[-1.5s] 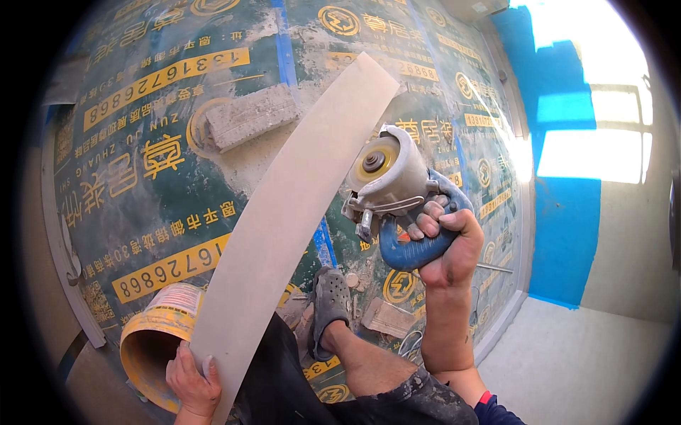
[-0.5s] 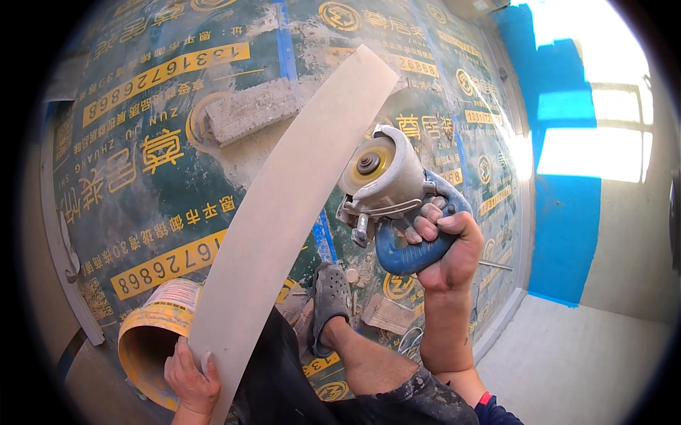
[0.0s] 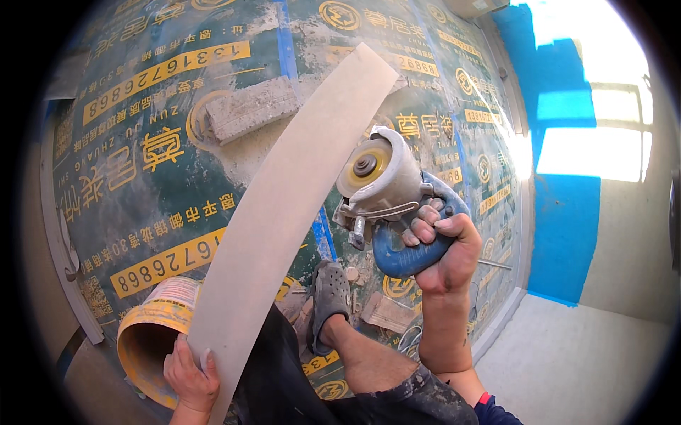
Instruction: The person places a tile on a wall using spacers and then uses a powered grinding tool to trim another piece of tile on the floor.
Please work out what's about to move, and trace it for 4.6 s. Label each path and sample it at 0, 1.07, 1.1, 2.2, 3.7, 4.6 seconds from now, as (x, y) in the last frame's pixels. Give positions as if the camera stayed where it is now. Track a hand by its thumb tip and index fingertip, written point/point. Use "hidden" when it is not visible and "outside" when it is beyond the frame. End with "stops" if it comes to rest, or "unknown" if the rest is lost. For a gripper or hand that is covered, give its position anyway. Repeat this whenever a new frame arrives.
handheld tile cutter with blue handle: (396, 197) (390, 207) (389, 207) (382, 220) (369, 232) (368, 237)
right hand: (446, 223)/(439, 205) (439, 236)/(434, 219) (439, 236)/(434, 219) (433, 250)/(429, 232) (425, 265)/(420, 244) (420, 269)/(417, 249)

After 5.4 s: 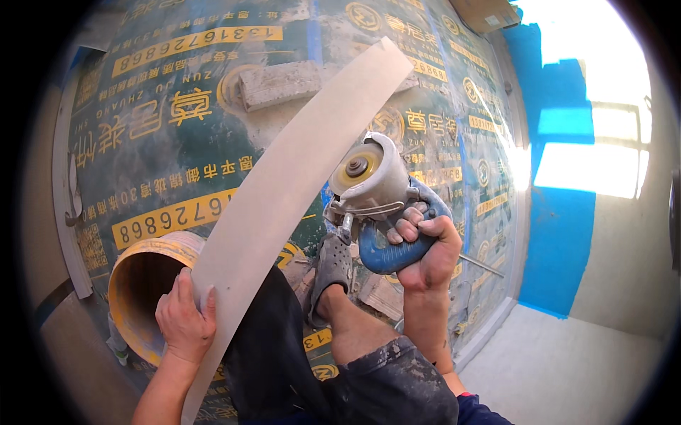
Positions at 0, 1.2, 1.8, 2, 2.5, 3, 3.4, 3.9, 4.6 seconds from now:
handheld tile cutter with blue handle: (386, 198) (376, 209) (372, 216) (370, 218) (369, 221) (369, 220) (364, 226) (359, 230) (508, 279)
right hand: (427, 222)/(423, 209) (422, 237)/(416, 218) (416, 243)/(412, 228) (414, 248)/(413, 232) (412, 251)/(410, 236) (415, 251)/(411, 233) (412, 260)/(406, 241) (407, 262)/(403, 243) (535, 310)/(533, 289)

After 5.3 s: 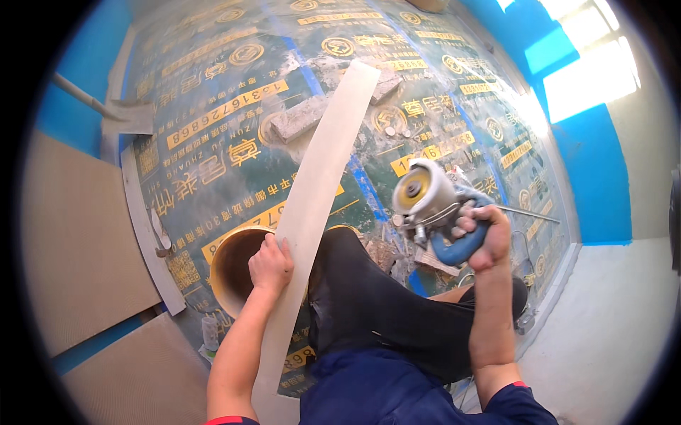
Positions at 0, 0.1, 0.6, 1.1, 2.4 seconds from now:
handheld tile cutter with blue handle: (439, 209) (421, 214) (391, 193) (380, 187) (376, 188)
right hand: (478, 211)/(473, 204) (458, 215)/(454, 211) (409, 207)/(411, 202) (401, 203)/(401, 198) (401, 201)/(401, 194)

